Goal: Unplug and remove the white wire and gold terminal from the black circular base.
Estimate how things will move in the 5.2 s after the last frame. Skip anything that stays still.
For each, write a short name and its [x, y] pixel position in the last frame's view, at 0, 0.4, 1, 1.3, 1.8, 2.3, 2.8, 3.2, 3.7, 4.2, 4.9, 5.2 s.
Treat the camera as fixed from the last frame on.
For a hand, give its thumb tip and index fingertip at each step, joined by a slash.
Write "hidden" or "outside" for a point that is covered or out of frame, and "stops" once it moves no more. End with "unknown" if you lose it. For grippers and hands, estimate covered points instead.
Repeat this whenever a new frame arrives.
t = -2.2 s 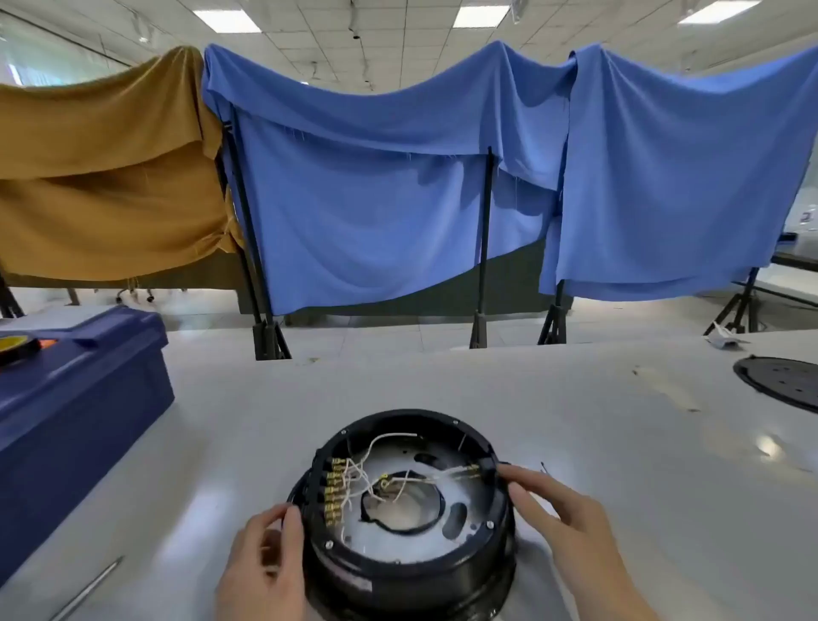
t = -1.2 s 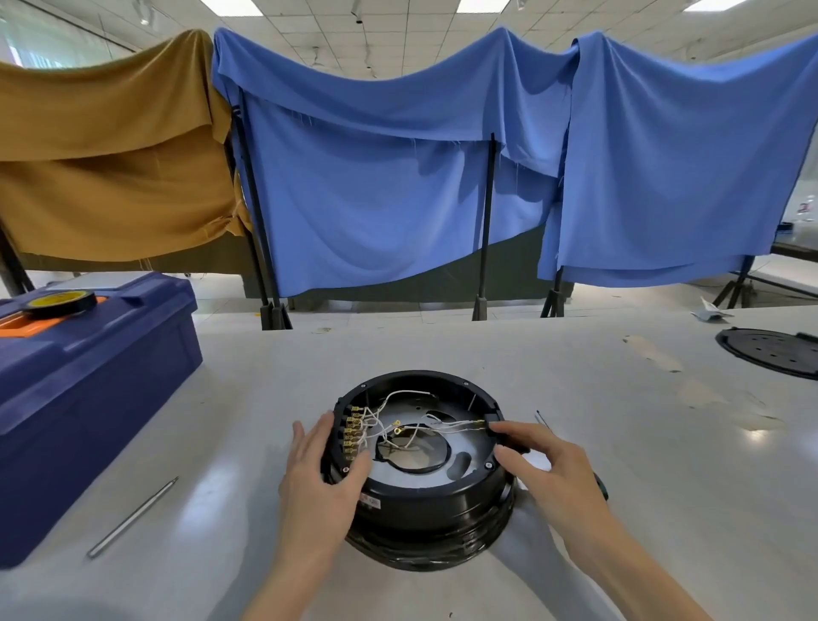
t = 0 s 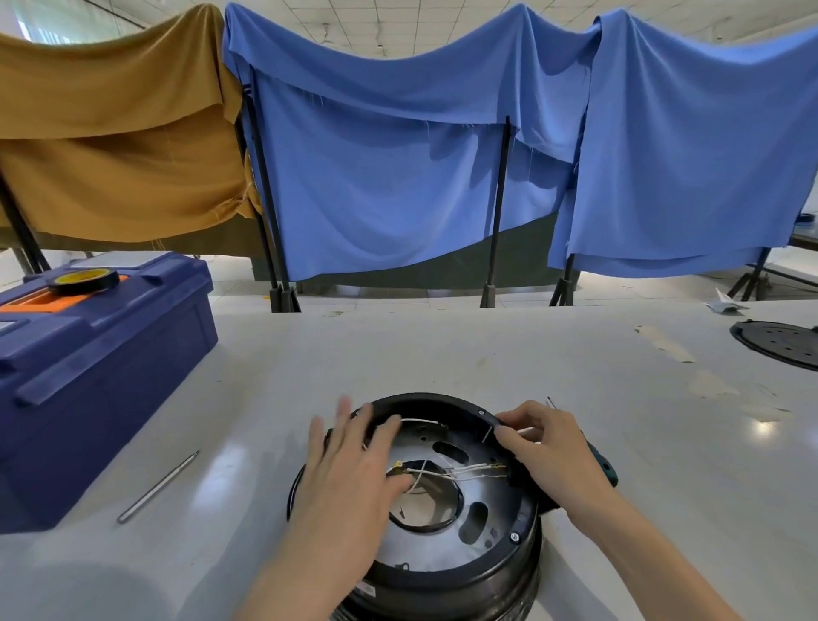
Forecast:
short white wire with gold ring terminal: hidden hidden hidden hidden hidden hidden hidden hidden [469, 473] [471, 458] [473, 439] [474, 440]
left hand: [410, 452]/[400, 394] [500, 457]/[496, 450] [488, 457]/[488, 448] [474, 449]/[479, 462] [492, 451]/[493, 451] [476, 499]/[479, 487] [479, 465]/[479, 453] [467, 457]/[478, 459] [470, 461]/[474, 475] [464, 471]/[481, 488] [456, 444]/[470, 446] [464, 443]/[471, 406]
right hand: [495, 427]/[492, 426] [491, 420]/[480, 411] [493, 436]/[480, 411] [493, 435]/[480, 406] [492, 439]/[479, 408] [492, 437]/[479, 407] [496, 440]/[479, 409] [497, 440]/[478, 411] [496, 440]/[479, 410] [496, 441]/[480, 413] [477, 436]/[474, 428] [477, 440]/[470, 440]

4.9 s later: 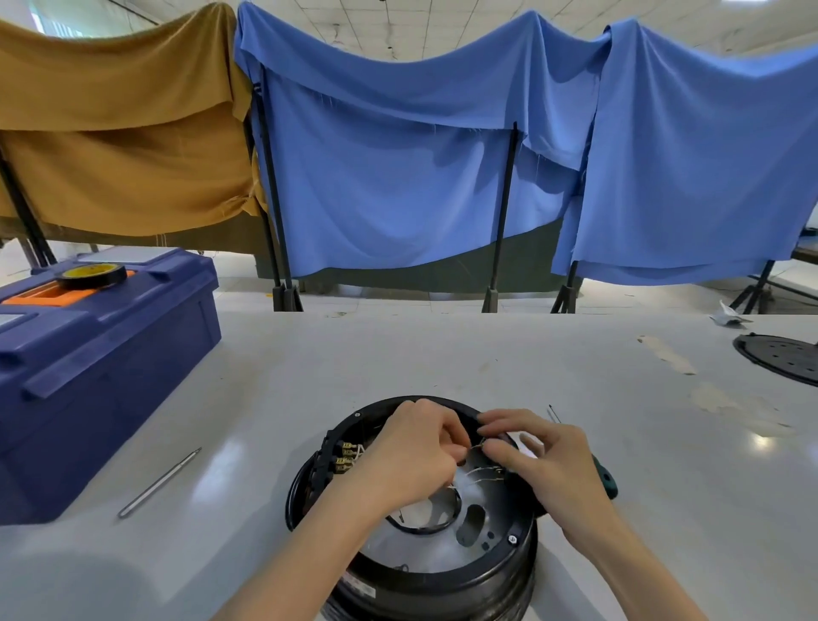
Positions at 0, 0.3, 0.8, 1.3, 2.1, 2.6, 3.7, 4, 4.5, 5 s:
short white wire with gold ring terminal: [476, 446] [480, 444] [514, 391] [490, 391] [498, 395] stops
short white wire with gold ring terminal: hidden hidden hidden hidden hidden hidden [491, 469] [489, 468] [472, 449] [474, 432]
left hand: [457, 450]/[472, 452] [466, 450]/[474, 413] [452, 436]/[464, 383] [444, 426]/[460, 386] [469, 494]/[474, 494] [472, 458]/[475, 458] [445, 467]/[448, 482] [445, 471]/[454, 480] [431, 448]/[443, 463] [459, 429]/[472, 415]
right hand: [479, 443]/[477, 435] [479, 447]/[473, 446] [532, 381]/[528, 394] [516, 382]/[516, 389] [486, 433]/[467, 422] [488, 432]/[471, 424] [491, 433]/[466, 422] [491, 435]/[467, 415] [488, 409]/[467, 420] [471, 420]/[471, 438]

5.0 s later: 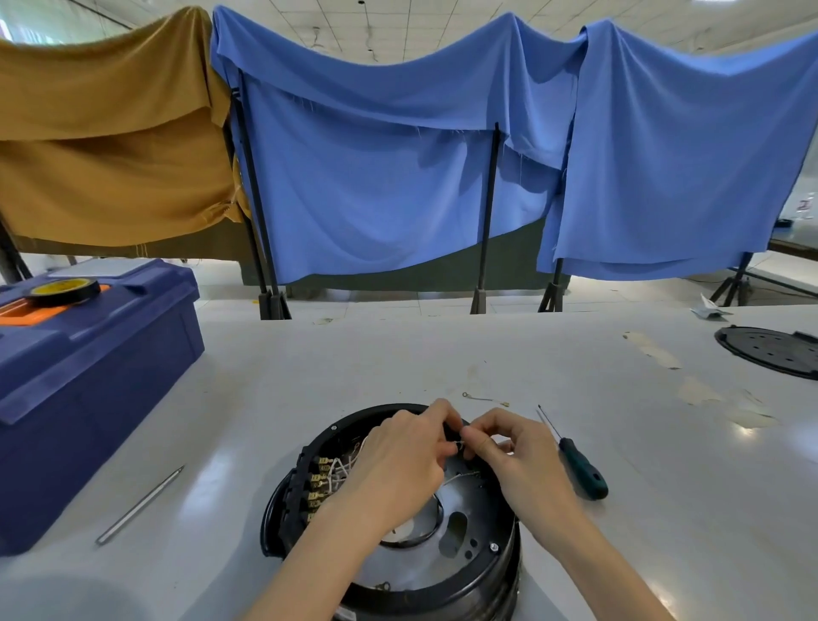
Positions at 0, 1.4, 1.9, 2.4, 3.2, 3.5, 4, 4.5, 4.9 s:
black circular base: [399, 515] [409, 529] [408, 533] [410, 529] [432, 534] [433, 541] stops
short white wire with gold ring terminal: [460, 443] [481, 407] stops
white wire with gold terminal: hidden hidden [480, 489] [452, 445] [443, 471] hidden hidden hidden hidden
bunch of white wires with gold terminals: [332, 475] [332, 475] [332, 475] [332, 475] [332, 475] [332, 475] [332, 525] stops
long white wire with gold terminal: [385, 440] [385, 440] [385, 440] [385, 440] [385, 440] [368, 474] hidden hidden hidden
left hand: [448, 436]/[460, 421] [479, 482]/[465, 456] [463, 484]/[469, 490] [449, 446]/[459, 461] [357, 430]/[373, 419] [352, 430]/[378, 425] [349, 430]/[377, 425] [359, 438]/[370, 426] [351, 444]/[323, 468]
right hand: [460, 427]/[459, 445] [460, 422]/[446, 415] [459, 424]/[447, 415] [469, 406]/[456, 421] [466, 445]/[453, 447] [373, 451]/[364, 453] [349, 484]/[355, 487] [350, 494]/[351, 495] [348, 486]/[353, 487]

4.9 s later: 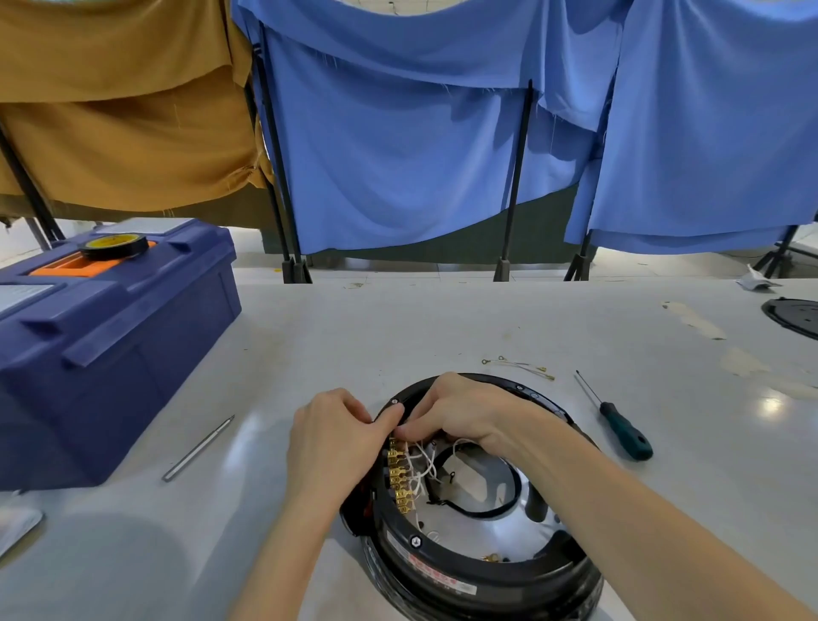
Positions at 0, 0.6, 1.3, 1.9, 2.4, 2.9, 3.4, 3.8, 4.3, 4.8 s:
black circular base: [478, 494] [480, 499] [479, 501] [483, 502] [484, 505] stops
bunch of white wires with gold terminals: [417, 464] [416, 471] [417, 474] [414, 487] [413, 491] [415, 489] [413, 488] [411, 490] [407, 498] [409, 511]
left hand: [400, 398]/[371, 420] [397, 406]/[348, 442] [397, 406]/[348, 444] [386, 412]/[355, 464] [391, 418]/[357, 465] [390, 419]/[354, 465] [391, 419]/[359, 465] [391, 419]/[360, 468] [393, 418]/[360, 470] [391, 434]/[351, 496]
right hand: [398, 437]/[403, 438] [407, 443]/[404, 436] [409, 437]/[404, 436] [392, 448]/[399, 453] [411, 451]/[422, 448] [410, 436]/[415, 430] [418, 450]/[411, 435] [430, 449]/[419, 442] [404, 453]/[400, 446] [411, 473]/[425, 485]

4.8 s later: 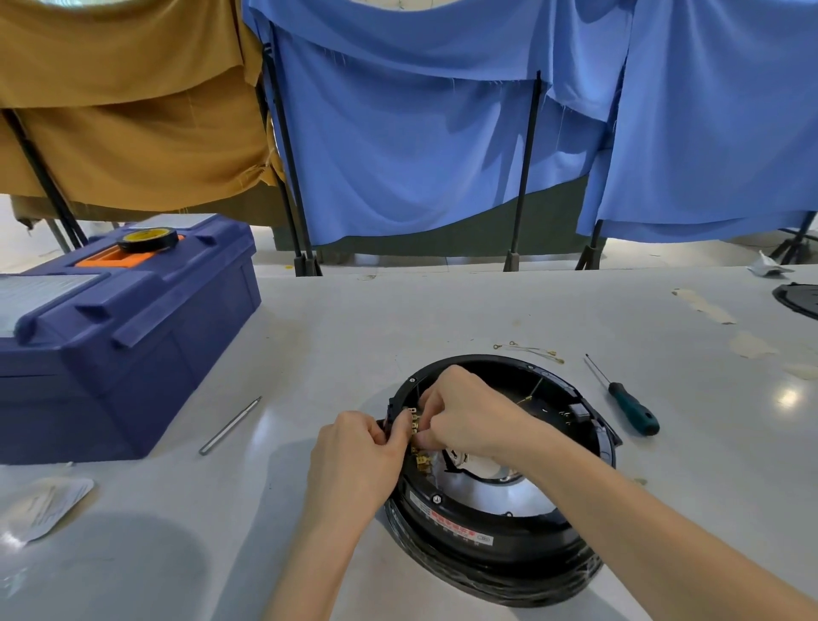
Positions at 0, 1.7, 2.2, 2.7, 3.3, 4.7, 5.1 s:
bunch of white wires with gold terminals: [436, 451] hidden [432, 448] [434, 436] [427, 437] [501, 347] [546, 322]
left hand: [410, 407]/[375, 463] [405, 408]/[369, 454] [406, 409]/[370, 453] [410, 419]/[377, 476] [410, 432]/[375, 477] [494, 401]/[496, 401] [447, 370]/[442, 334]

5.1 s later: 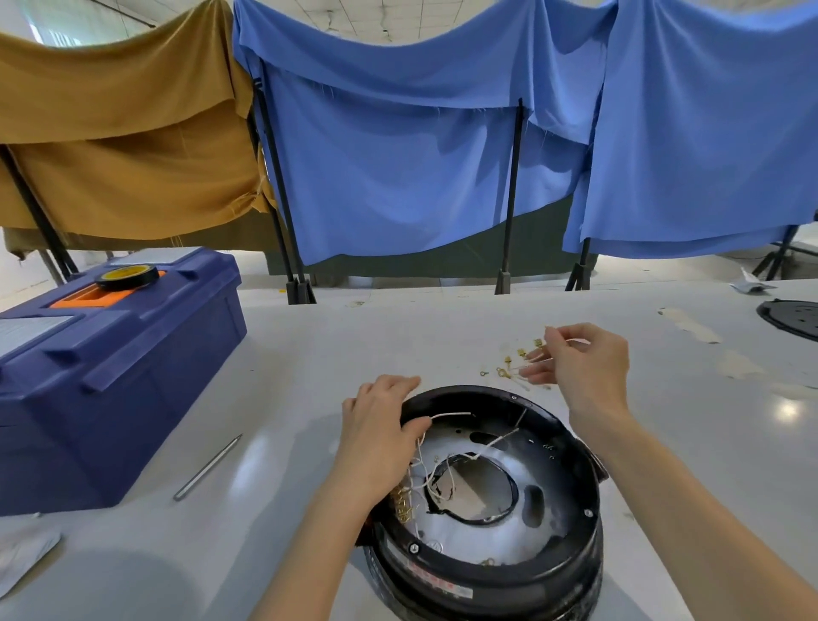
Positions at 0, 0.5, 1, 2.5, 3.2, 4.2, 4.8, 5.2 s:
black circular base: [486, 502] [487, 486] [486, 494] [483, 519] [482, 519] [484, 522] [485, 508] [487, 497]
bunch of white wires with gold terminals: [524, 356] [502, 350] [486, 368] stops
long white wire with gold terminal: [438, 415] [438, 415] [438, 415] [408, 465] [409, 469] [424, 436] [517, 321] [509, 373]
left hand: [427, 406]/[422, 368] [410, 404]/[413, 378] [392, 408]/[409, 394] [386, 429]/[386, 441] stops
right hand: [549, 333]/[543, 340] [526, 369]/[527, 363] [538, 359]/[532, 343] [422, 441]/[410, 453] [419, 441]/[406, 457] [429, 426]/[420, 425] [561, 282]/[560, 281] [494, 348]/[494, 340]

